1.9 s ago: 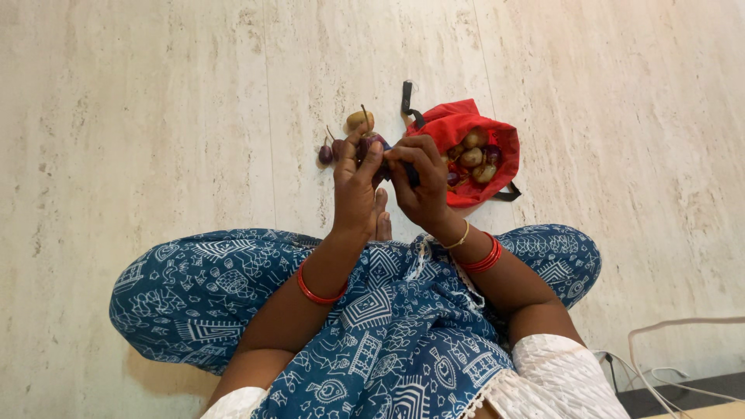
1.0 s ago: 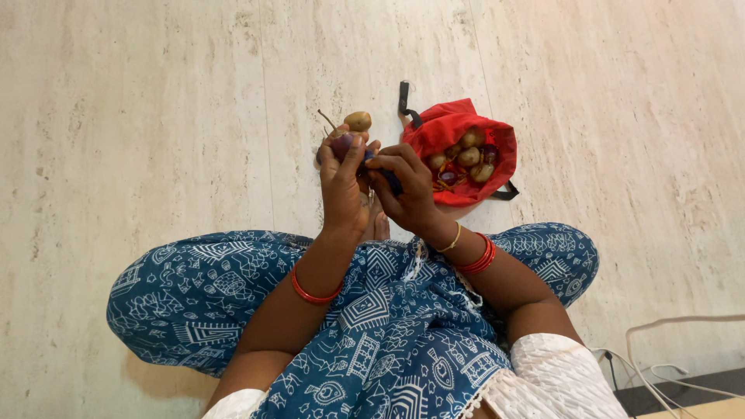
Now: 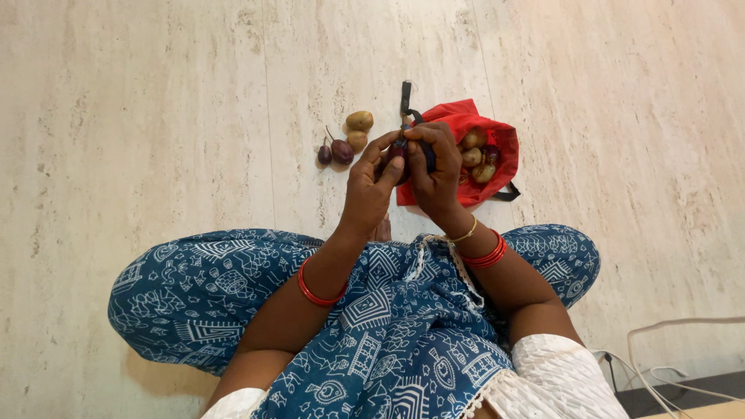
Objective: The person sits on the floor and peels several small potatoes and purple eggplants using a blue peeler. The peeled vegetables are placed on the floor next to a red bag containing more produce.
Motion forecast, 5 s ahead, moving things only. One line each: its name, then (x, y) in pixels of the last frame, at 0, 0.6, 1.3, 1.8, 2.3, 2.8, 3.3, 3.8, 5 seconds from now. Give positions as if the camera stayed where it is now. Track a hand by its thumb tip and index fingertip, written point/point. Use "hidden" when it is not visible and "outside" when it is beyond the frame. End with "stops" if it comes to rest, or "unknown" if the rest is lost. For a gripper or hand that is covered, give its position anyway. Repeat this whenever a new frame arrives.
blue cloth-like peeler: (421, 156) (395, 164) (416, 158) (410, 160) (403, 159) (403, 152) (410, 149) (383, 164) (353, 171)
small purple eggplant: (398, 152) (361, 142) (392, 157) (382, 155) (371, 152) (382, 151) (389, 145) (373, 166) hidden
left hand: (400, 159)/(401, 133) (359, 143)/(358, 116) (397, 164)/(393, 123) (385, 153)/(378, 119) (372, 153)/(371, 126) (376, 157)/(383, 128) (351, 148)/(349, 118) (312, 138)/(305, 120) (322, 139)/(322, 125)
right hand: (412, 141)/(411, 134) (382, 159)/(383, 147) (403, 145)/(403, 137) (397, 150)/(397, 142) (389, 153)/(390, 145) (384, 159)/(392, 138) (376, 163)/(396, 124) (366, 177)/(380, 155) (344, 172)/(353, 166)

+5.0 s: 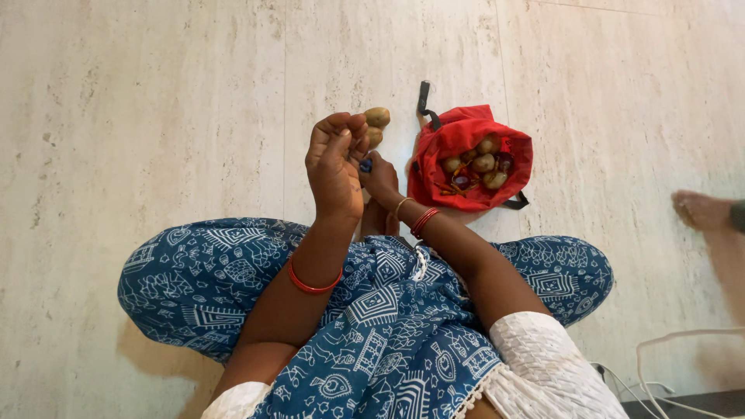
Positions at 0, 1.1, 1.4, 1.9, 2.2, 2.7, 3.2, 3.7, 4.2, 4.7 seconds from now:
blue cloth-like peeler: (365, 166) hidden hidden hidden hidden (417, 167) (435, 151) (378, 155) (402, 140) (372, 142)
small yellow-brown potato: (452, 164) hidden hidden hidden hidden (409, 158) (398, 170) (367, 158) (383, 163) hidden
left hand: (345, 133)/(346, 118) (368, 144)/(372, 131) (372, 145)/(377, 131) (373, 144)/(378, 131) (379, 144)/(384, 130) (395, 151)/(400, 130) (385, 144)/(406, 139) (354, 138)/(368, 131) (365, 139)/(376, 132) (347, 133)/(369, 128)
right hand: (357, 168)/(365, 161) (441, 153)/(450, 146) (440, 157)/(450, 145) (444, 158)/(448, 154) (449, 141)/(460, 128) (395, 179)/(400, 144) (410, 145)/(419, 129) (382, 172)/(381, 136) (399, 155)/(406, 142) (376, 171)/(372, 152)

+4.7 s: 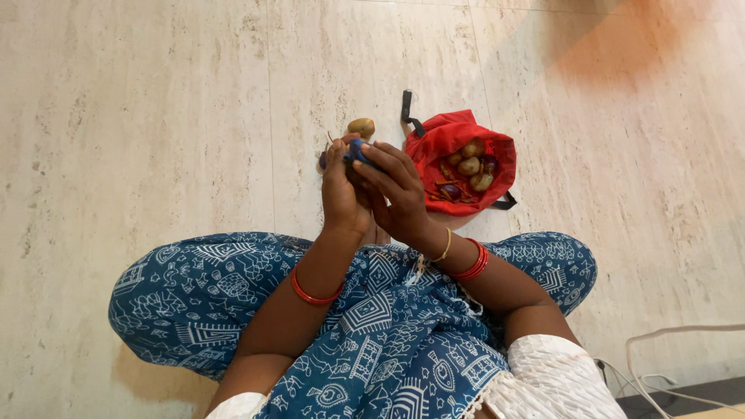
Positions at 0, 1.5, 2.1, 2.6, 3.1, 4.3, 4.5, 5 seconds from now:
blue cloth-like peeler: (357, 151) (374, 152) (356, 168) (364, 158) (371, 164) (380, 163) stops
small yellow-brown potato: hidden (365, 170) (357, 156) (359, 163) (349, 161) (366, 175) stops
left hand: (333, 145)/(354, 138) (344, 148)/(364, 139) (337, 146)/(356, 138) (342, 147)/(360, 138) (324, 144)/(345, 133) (350, 144)/(373, 137) (352, 146)/(372, 139) (354, 149)/(369, 141)
right hand: (363, 179)/(357, 161) (381, 167)/(376, 147) (368, 184)/(361, 168) (376, 176)/(368, 156) (370, 179)/(362, 162) (380, 168)/(374, 149) stops

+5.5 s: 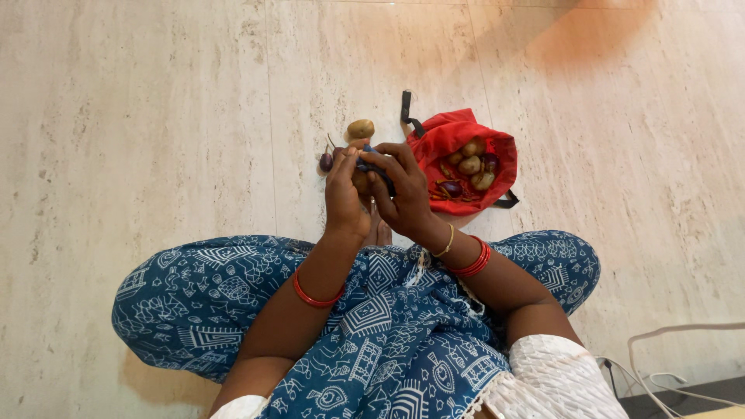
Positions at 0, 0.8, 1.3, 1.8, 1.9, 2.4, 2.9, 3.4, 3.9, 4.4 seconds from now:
blue cloth-like peeler: (374, 165) (382, 156) (373, 156) (383, 157) (386, 156) (380, 156) (382, 156) (389, 152) (370, 158) (388, 154)
small yellow-brown potato: (361, 178) (364, 163) (356, 159) (364, 166) (368, 166) (364, 165) (364, 166) (373, 168) (348, 149) (357, 153)
left hand: (349, 150)/(363, 141) (353, 148)/(361, 136) (340, 146)/(353, 132) (354, 148)/(366, 135) (358, 148)/(369, 135) (350, 149)/(361, 137) (353, 148)/(364, 137) (363, 151)/(373, 138) (348, 143)/(353, 131) (344, 142)/(345, 126)
right hand: (372, 173)/(366, 153) (379, 161)/(374, 142) (374, 168)/(367, 151) (380, 161)/(375, 143) (384, 159)/(378, 140) (378, 163)/(374, 143) (379, 162)/(375, 142) (387, 153)/(380, 137) (372, 169)/(366, 148) (386, 150)/(380, 138)

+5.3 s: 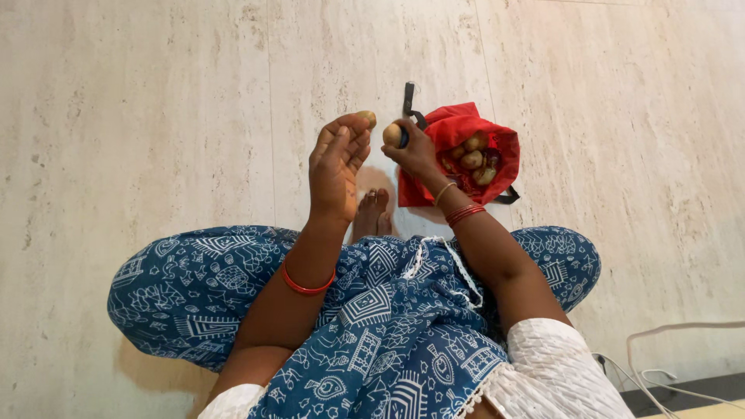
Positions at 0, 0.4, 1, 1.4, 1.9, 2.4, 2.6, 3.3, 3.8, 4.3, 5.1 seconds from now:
blue cloth-like peeler: (403, 136) (385, 140) (414, 140) (470, 146) hidden hidden hidden hidden (433, 131) (423, 137) (378, 151)
small yellow-brown potato: (392, 135) (376, 137) (379, 147) (379, 147) (379, 147) (379, 147) (379, 147) hidden hidden hidden hidden
round yellow-brown potato: (471, 159) (471, 159) (471, 159) (471, 159) (471, 159) (471, 159) (471, 159) (435, 145) (409, 136) (381, 157) (364, 142)
left hand: (343, 129)/(355, 118) (334, 136)/(343, 124) (365, 320)/(398, 336) (335, 319)/(361, 327) (303, 340)/(346, 333) (438, 287)/(456, 282) (446, 220)/(464, 215) (380, 133)/(390, 124) (375, 134)/(378, 118) (350, 133)/(379, 131) (346, 126)/(368, 120)
right hand: (382, 148)/(395, 125) (371, 150)/(383, 129) (408, 143)/(404, 123) (463, 147)/(464, 131) (476, 161)/(480, 158) (474, 160)/(483, 155) (474, 151)/(482, 144) (453, 160)/(452, 148) (414, 154)/(412, 126) (435, 129)/(426, 110) (378, 165)/(371, 152)

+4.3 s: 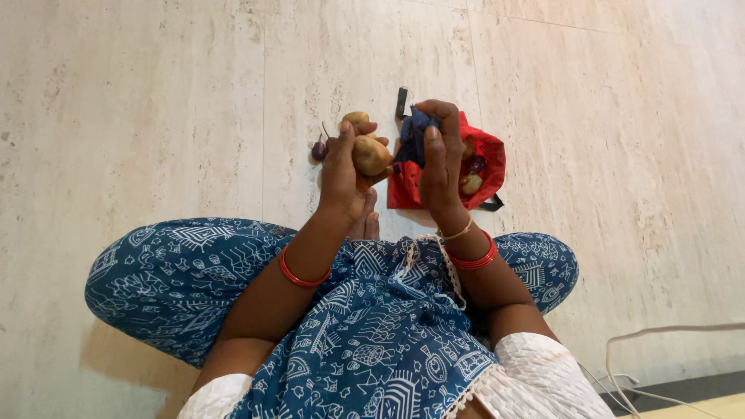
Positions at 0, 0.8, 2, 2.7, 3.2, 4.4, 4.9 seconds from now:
blue cloth-like peeler: (414, 136) (369, 148) (376, 133) (379, 148) (398, 133) (390, 147) (377, 167)
round yellow-brown potato: (370, 155) (356, 137) (365, 153) (351, 143) (374, 142) (370, 151) (363, 147)
left hand: (342, 128)/(370, 130) (339, 120)/(360, 117) (354, 138)/(367, 128) (313, 130)/(353, 118) (354, 135)/(360, 126) (352, 139)/(363, 123) (341, 132)/(353, 125)
right hand: (426, 129)/(419, 111) (368, 162)/(362, 147) (385, 154)/(377, 140) (378, 167)/(368, 151) (397, 149)/(391, 135) (396, 152)/(387, 139) (373, 177)/(364, 163)

